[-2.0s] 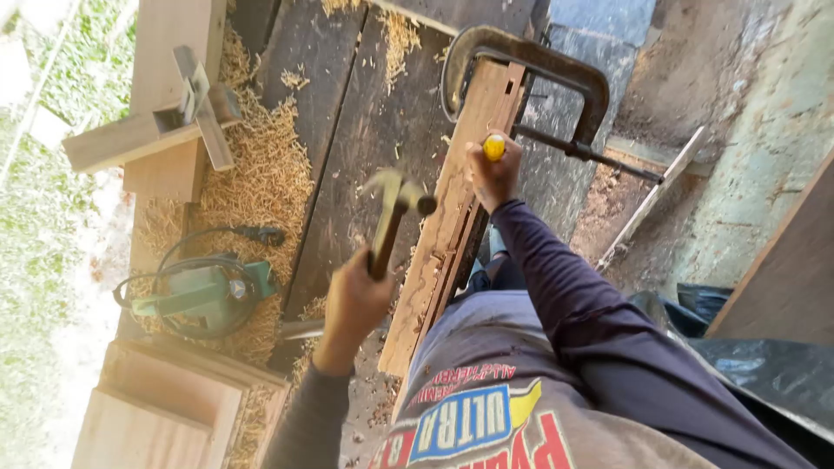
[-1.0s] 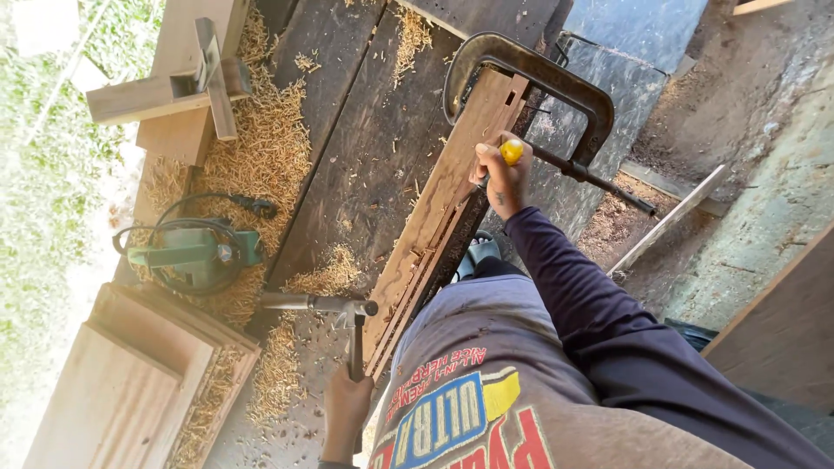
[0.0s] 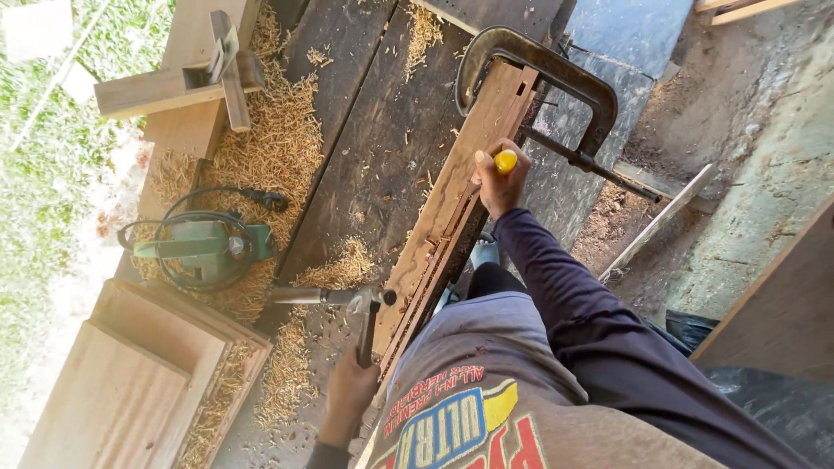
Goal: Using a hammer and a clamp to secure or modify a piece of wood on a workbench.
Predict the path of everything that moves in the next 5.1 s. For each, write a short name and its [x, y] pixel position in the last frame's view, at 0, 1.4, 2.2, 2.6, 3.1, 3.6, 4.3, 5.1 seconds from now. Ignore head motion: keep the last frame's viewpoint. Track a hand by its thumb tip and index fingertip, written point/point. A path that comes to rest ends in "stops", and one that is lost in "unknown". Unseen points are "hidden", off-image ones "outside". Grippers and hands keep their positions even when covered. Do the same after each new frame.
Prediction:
claw hammer with dark handle: [366, 336] [468, 173] [467, 145] [459, 154] [462, 153] [412, 228] [364, 287] [383, 292]
chisel with yellow-capped handle: [499, 169] [502, 182] [498, 163] [495, 157] [504, 155] [514, 152] [527, 141] [526, 140]
left hand: [374, 366]/[365, 362] [438, 201]/[429, 191] [438, 179]/[428, 170] [424, 178]/[421, 170] [429, 178]/[426, 171] [408, 262]/[396, 256] [374, 316]/[370, 311] [388, 322]/[385, 310]
right hand: [482, 153]/[489, 166] [476, 169]/[483, 171] [479, 160]/[481, 159] [472, 152]/[479, 149] [488, 140]/[489, 147] [499, 140]/[503, 158] [512, 121]/[521, 135] [508, 125]/[516, 138]

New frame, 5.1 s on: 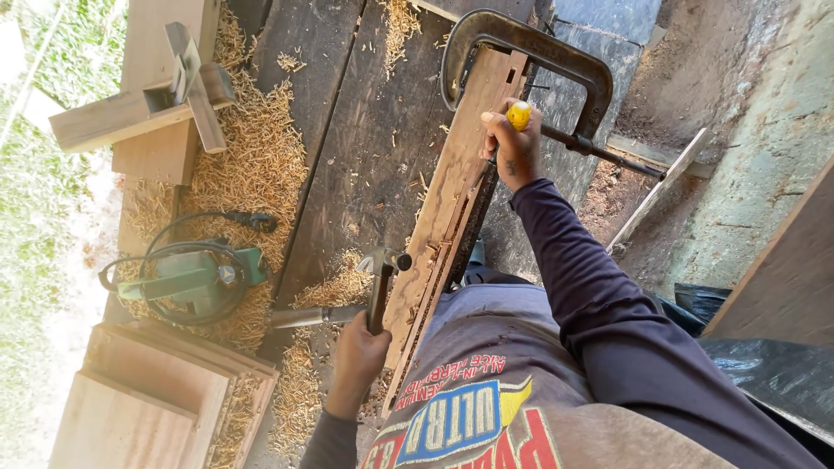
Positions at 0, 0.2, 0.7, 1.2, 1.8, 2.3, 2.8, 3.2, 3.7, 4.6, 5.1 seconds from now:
claw hammer with dark handle: [378, 301] [378, 302] [384, 298] [430, 153] [456, 149] [458, 155] [459, 137] [459, 160] [455, 92] [466, 141] [460, 150]
chisel with yellow-capped handle: [508, 130] [509, 131] [510, 130] [498, 132] [496, 142] stops
left hand: [386, 331]/[381, 319] [386, 332]/[382, 317] [389, 329]/[385, 313] [417, 196]/[404, 193] [425, 182]/[421, 173] [426, 184]/[419, 177] [430, 166]/[422, 158] [428, 187]/[422, 182] [430, 141]/[418, 129] [423, 174]/[421, 168] [425, 181]/[421, 173]
right hand: [487, 116]/[497, 129] [487, 118]/[497, 131] [489, 115]/[498, 127] [469, 131]/[477, 127] [470, 140]/[472, 135] [468, 140]/[472, 141] [479, 141]/[485, 145] [472, 151]/[471, 154] [471, 139]/[478, 152] [475, 136]/[480, 142] [473, 139]/[480, 151]

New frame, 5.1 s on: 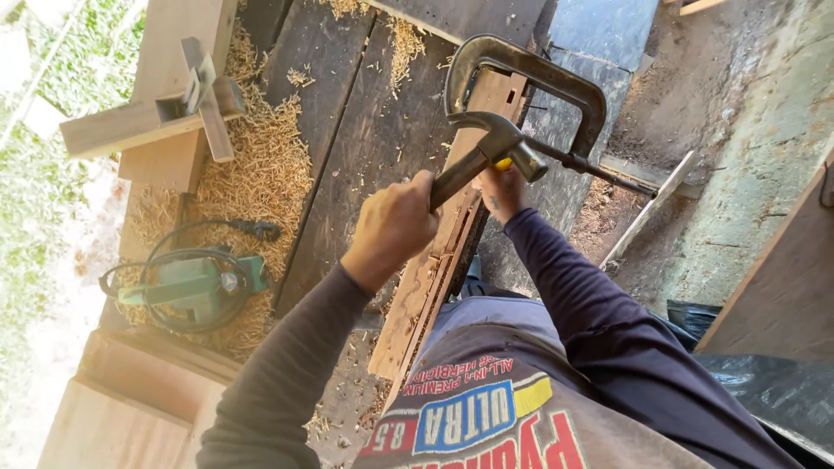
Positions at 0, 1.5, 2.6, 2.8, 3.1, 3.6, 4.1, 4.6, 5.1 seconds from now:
claw hammer with dark handle: [464, 171] [392, 275] [468, 165] [467, 181] [483, 116] [496, 116] [449, 190] [379, 278] [378, 297]
chisel with yellow-capped handle: [499, 168] [510, 165] [497, 179] [501, 179] [507, 171] [510, 170] [521, 135] [530, 143] [515, 166]
left hand: [430, 199]/[426, 191] [394, 313]/[384, 306] [444, 202]/[429, 186] [432, 202]/[426, 198] [454, 164]/[445, 147] [454, 159]/[450, 148] [426, 225]/[419, 214] [382, 311]/[373, 307] [381, 330]/[374, 322]
right hand: [474, 160]/[481, 171] [495, 146]/[501, 159] [478, 165]/[482, 171] [480, 166]/[480, 167] [485, 156]/[492, 168] [486, 161]/[494, 171] [506, 121]/[513, 123] [527, 110]/[529, 135] [499, 146]/[506, 157]

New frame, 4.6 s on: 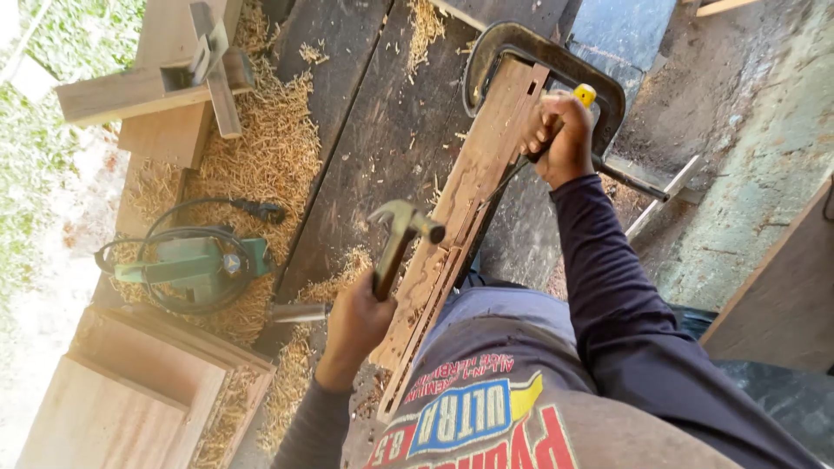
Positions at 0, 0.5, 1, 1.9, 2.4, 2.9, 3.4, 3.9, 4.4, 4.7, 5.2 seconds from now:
claw hammer with dark handle: [390, 261] [385, 280] [395, 277] [428, 215] [495, 144] [490, 144] [491, 142] [491, 137] [494, 127] [499, 129] [501, 137]
chisel with yellow-capped handle: [553, 130] [534, 153] [536, 154] [534, 143] [523, 147] [520, 148] [518, 148] [517, 150] stops
left hand: [391, 294]/[382, 289] [388, 314]/[381, 305] [398, 313]/[389, 302] [418, 250]/[410, 242] [457, 166]/[452, 166] [454, 168]/[450, 163] [453, 162]/[445, 165] [455, 162]/[448, 155] [462, 153]/[452, 147] [462, 152]/[460, 144] [463, 158]/[460, 151]
right hand: [553, 96]/[553, 122] [520, 132]/[526, 144] [523, 133]/[527, 146] [516, 128]/[522, 140] [502, 136]/[506, 140] [495, 139]/[499, 135] [497, 140]/[506, 142] [496, 142]/[501, 149] [496, 138]/[502, 145] [495, 142]/[506, 143] [494, 152]/[503, 153]

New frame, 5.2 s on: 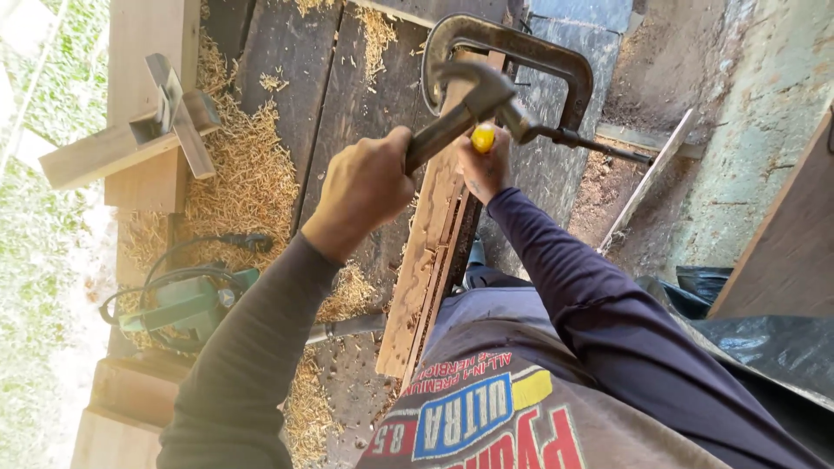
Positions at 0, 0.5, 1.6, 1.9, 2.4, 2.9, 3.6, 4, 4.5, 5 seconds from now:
claw hammer with dark handle: [440, 133] [441, 131] [440, 144] [405, 186] [367, 272] [355, 302] [364, 310] [365, 309] [372, 308] [376, 304]
chisel with yellow-capped handle: [481, 145] [480, 139] [485, 142] [485, 181] [480, 142] [504, 116] [492, 145] [492, 146] [489, 139] [476, 133]
left hand: [407, 160]/[403, 154] [407, 154]/[401, 153] [413, 175]/[409, 166] [397, 228]/[385, 218] [375, 307]/[369, 303] [365, 336]/[361, 320] [373, 342]/[369, 326] [374, 340]/[368, 330] [378, 340]/[372, 324] [381, 338]/[375, 329]
right hand: [457, 146]/[465, 145] [455, 146]/[459, 147] [462, 140]/[466, 142] [458, 171]/[465, 179] [457, 124]/[466, 135] [505, 85]/[511, 108] [473, 126]/[483, 139] [473, 127]/[483, 139] [469, 124]/[478, 137] [446, 126]/[458, 141]

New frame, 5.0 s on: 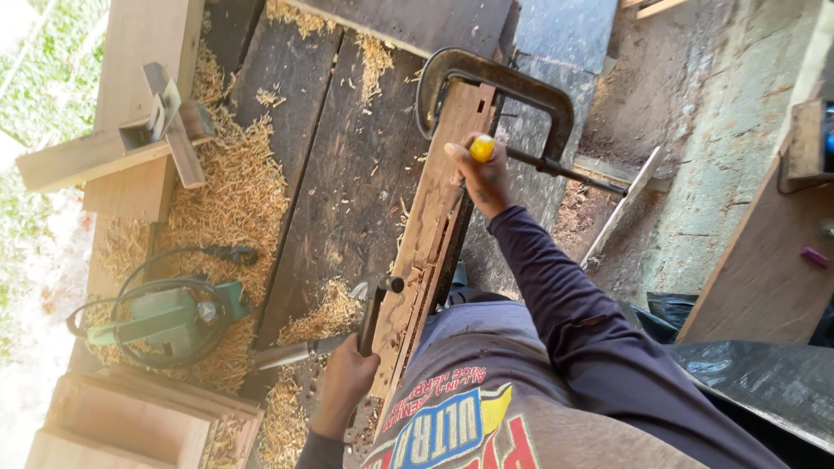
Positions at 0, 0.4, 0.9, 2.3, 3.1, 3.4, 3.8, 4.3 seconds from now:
claw hammer with dark handle: [370, 320] [346, 312] [307, 296] [300, 285] stops
chisel with yellow-capped handle: [477, 158] [476, 167] [463, 176] [470, 194] stops
left hand: [374, 355]/[367, 346] [363, 338]/[353, 332] [317, 316]/[306, 316] [291, 307]/[284, 298] stops
right hand: [449, 149]/[460, 164] [450, 160]/[457, 175] [436, 172]/[446, 184] [444, 188]/[452, 200] stops

